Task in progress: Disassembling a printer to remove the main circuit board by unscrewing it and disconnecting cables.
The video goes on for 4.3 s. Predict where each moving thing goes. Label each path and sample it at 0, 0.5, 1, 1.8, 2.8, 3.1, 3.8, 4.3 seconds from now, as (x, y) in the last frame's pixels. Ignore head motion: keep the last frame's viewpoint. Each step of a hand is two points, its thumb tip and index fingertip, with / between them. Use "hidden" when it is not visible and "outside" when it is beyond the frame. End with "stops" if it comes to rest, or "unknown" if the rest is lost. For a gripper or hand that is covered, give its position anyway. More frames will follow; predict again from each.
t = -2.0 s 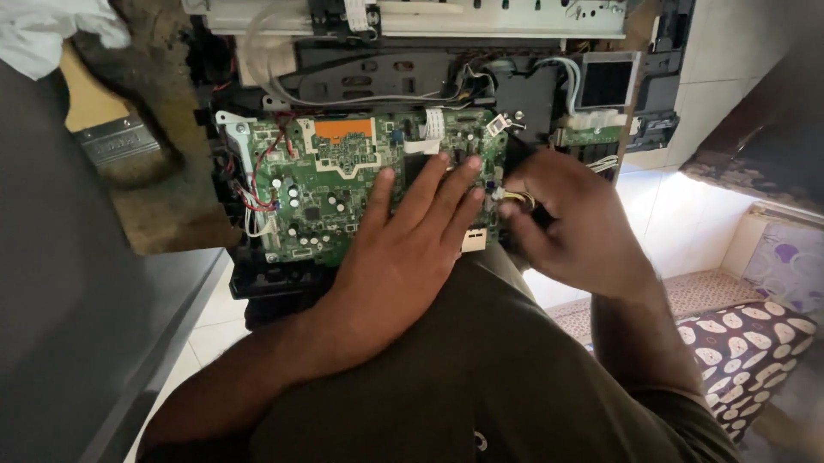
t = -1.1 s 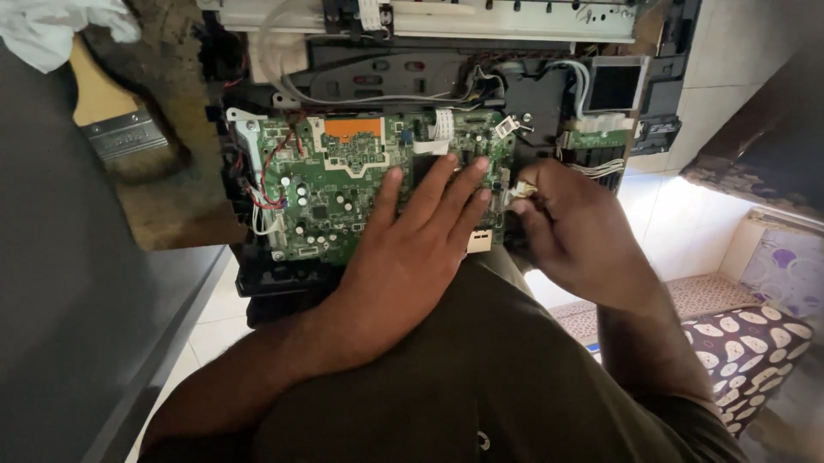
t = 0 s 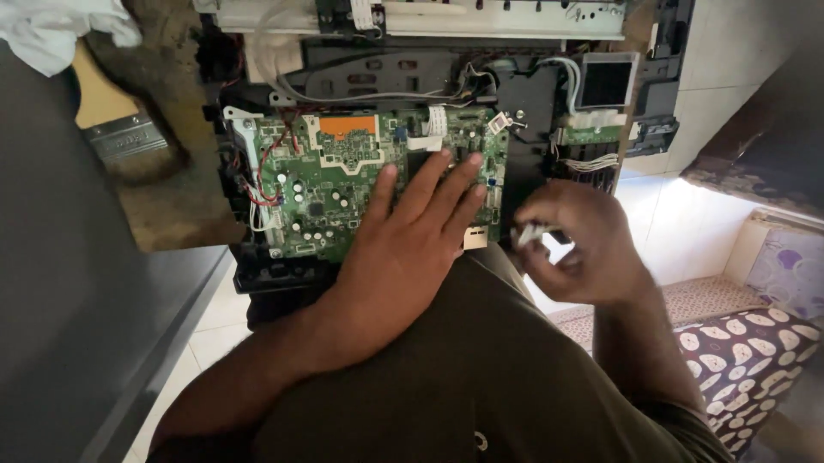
yellow and white cable bundle: (534, 234) (536, 231) (521, 212) stops
left hand: (459, 233)/(485, 186) (458, 251)/(489, 187) (288, 282)/(276, 231) (252, 163)/(177, 94) (265, 173)/(217, 130) (250, 212)/(190, 100) (274, 199)/(191, 101) (264, 195)/(209, 108)
right hand: (521, 237)/(519, 228) (536, 300)/(523, 269) (623, 130)/(644, 115) (367, 183)/(338, 184) (272, 201)/(261, 176) (278, 201)/(261, 198) (269, 197)/(262, 212) (266, 209)/(265, 217)

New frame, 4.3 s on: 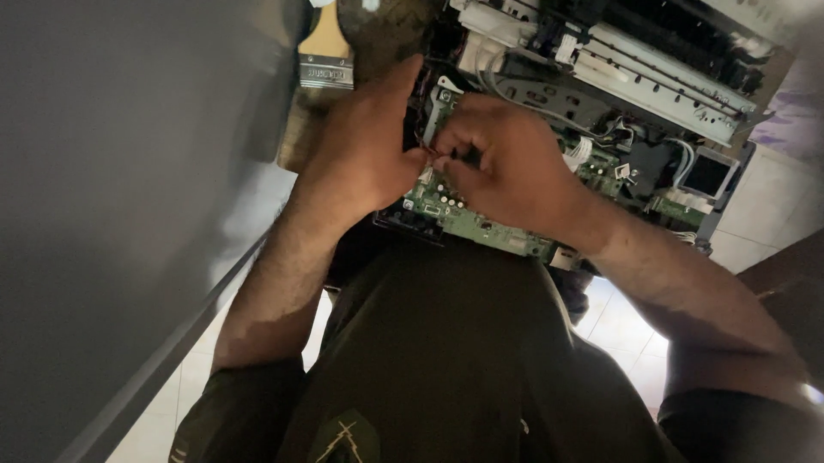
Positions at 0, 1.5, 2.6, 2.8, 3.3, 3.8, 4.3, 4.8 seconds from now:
left hand: (427, 153)/(429, 71) (432, 151)/(415, 54) (426, 184)/(414, 182) (423, 183)/(415, 182) (427, 176)/(417, 184) (426, 176)/(417, 183) (425, 174)/(416, 185) (426, 170)/(417, 178)
right hand: (439, 160)/(439, 165) (440, 159)/(446, 167) (453, 227)/(455, 189) (451, 212)/(456, 189) (461, 186)/(456, 187) (464, 181)/(456, 187) stops

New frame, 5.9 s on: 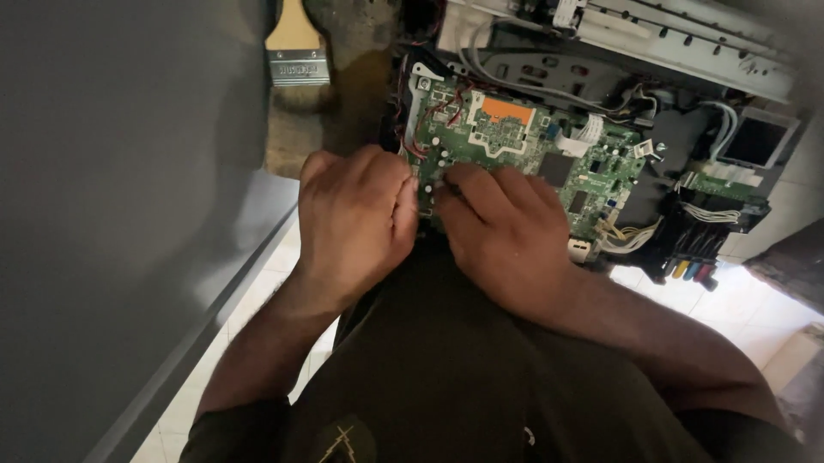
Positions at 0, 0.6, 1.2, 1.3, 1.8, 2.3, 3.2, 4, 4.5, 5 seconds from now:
green main circuit board: (521, 165) (521, 165) (521, 165) (521, 165) (521, 165) (521, 165) (527, 171) (568, 189) (632, 190) (731, 232)
yellow and white cable bundle: (627, 237) (627, 237) (627, 237) (627, 237) (633, 235) (639, 266) (626, 241) stops
left hand: (406, 180)/(396, 193) (403, 173)/(395, 182) (380, 189)/(388, 189) (389, 191)/(396, 180) (401, 197)/(396, 161) (400, 196)/(397, 161) (406, 211)/(404, 179) (457, 215)/(425, 191) (452, 159)/(455, 129) (557, 242)/(566, 186)
right hand: (454, 183)/(444, 198) (455, 184)/(445, 196) (620, 218)/(647, 190) (647, 220)/(672, 196) (608, 248)/(636, 205) (632, 274)/(632, 264) (583, 264)/(609, 217) (688, 277)/(677, 221) outside/(766, 196) outside

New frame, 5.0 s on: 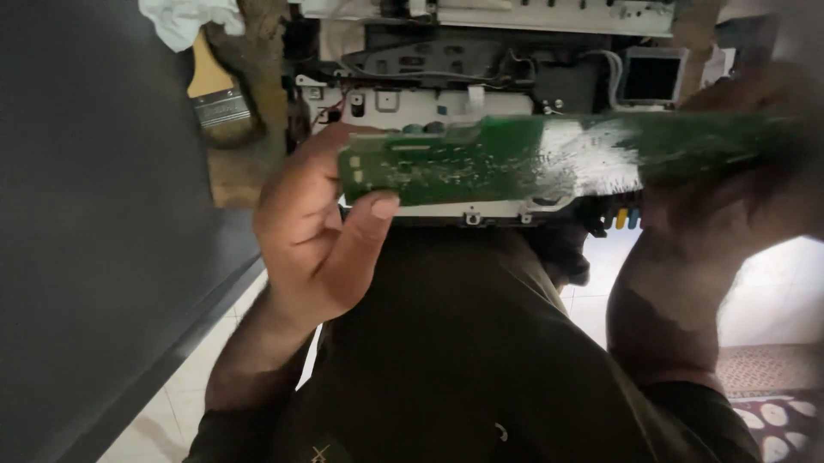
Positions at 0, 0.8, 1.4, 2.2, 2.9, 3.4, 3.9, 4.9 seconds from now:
green main circuit board: (560, 157) (807, 242) outside (672, 137) (663, 133) (649, 133) (652, 136) (678, 139)
left hand: (383, 194)/(390, 146) (588, 292)/(614, 306) (523, 243)/(558, 240) (406, 161)/(375, 145) (468, 154)/(443, 140) (455, 153)/(444, 139) (405, 158)/(402, 143) (441, 155)/(419, 141)
right hand: (785, 159)/(739, 114) outside outside (658, 162)/(677, 151) (654, 160)/(679, 164) (652, 163)/(667, 161) (653, 169)/(662, 170) (677, 172)/(686, 170)

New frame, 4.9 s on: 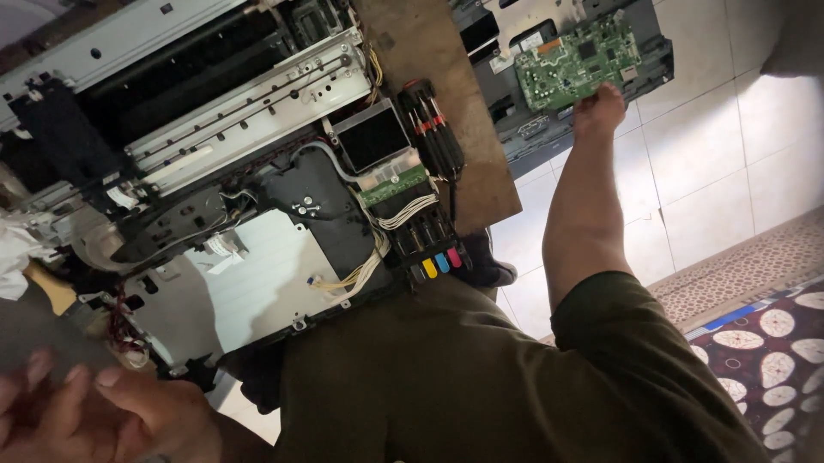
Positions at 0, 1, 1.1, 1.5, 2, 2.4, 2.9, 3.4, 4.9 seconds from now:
green main circuit board: (577, 63) (529, 115) stops
black and red multi-bit screwdriver: (433, 131) (433, 131) (433, 131) (433, 131) (471, 127) (503, 123) (211, 261) (169, 301) (239, 257)
left hand: (97, 381)/(85, 369) outside outside outside outside outside (147, 448)/(160, 368) (124, 414)/(132, 394) (226, 299)/(210, 249)
right hand: (598, 93)/(603, 89) (572, 85)/(595, 62) (538, 88)/(557, 61) (448, 125)/(451, 110) (408, 142)/(412, 124) (511, 119)/(482, 87) (204, 265)/(186, 184) (144, 318)/(151, 230) (287, 240)/(291, 238)

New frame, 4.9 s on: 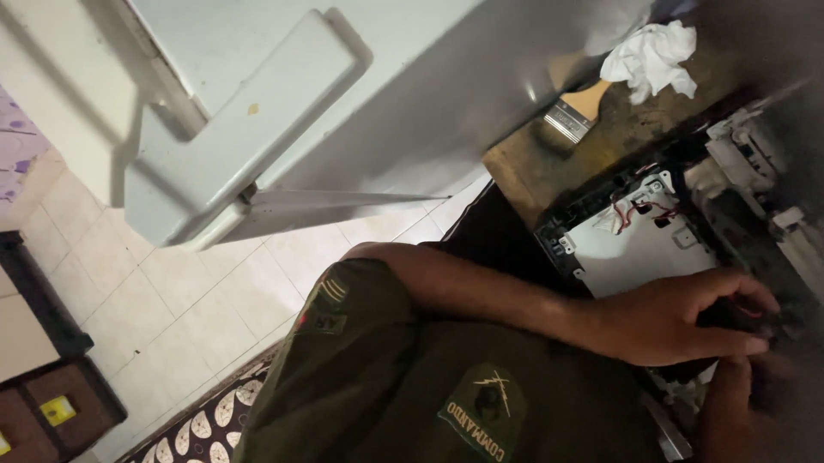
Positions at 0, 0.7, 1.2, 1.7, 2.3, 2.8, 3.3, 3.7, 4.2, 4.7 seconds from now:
open printer chassis: (766, 264) (766, 264) (766, 264) (766, 264) (766, 264) (726, 276) (756, 295) (737, 303) (723, 318) (723, 307)
black and red multi-bit screwdriver: (736, 319) (745, 332) (755, 310) (799, 412) outside outside outside (617, 423) (625, 392) (633, 393)
left hand: (752, 345)/(773, 312) (746, 359)/(782, 327) (765, 335)/(798, 298) (733, 387)/(759, 366) (682, 334)/(708, 312) (540, 201)/(561, 200) (572, 157)/(580, 180) (597, 152)/(611, 177) (603, 152)/(608, 176) (747, 67)/(823, 57)
right hand: (742, 350)/(739, 350) (736, 361)/(733, 334) (777, 378)/(781, 361) outside outside outside outside (672, 432)/(690, 457) (669, 398)/(696, 455) (682, 398)/(727, 454)

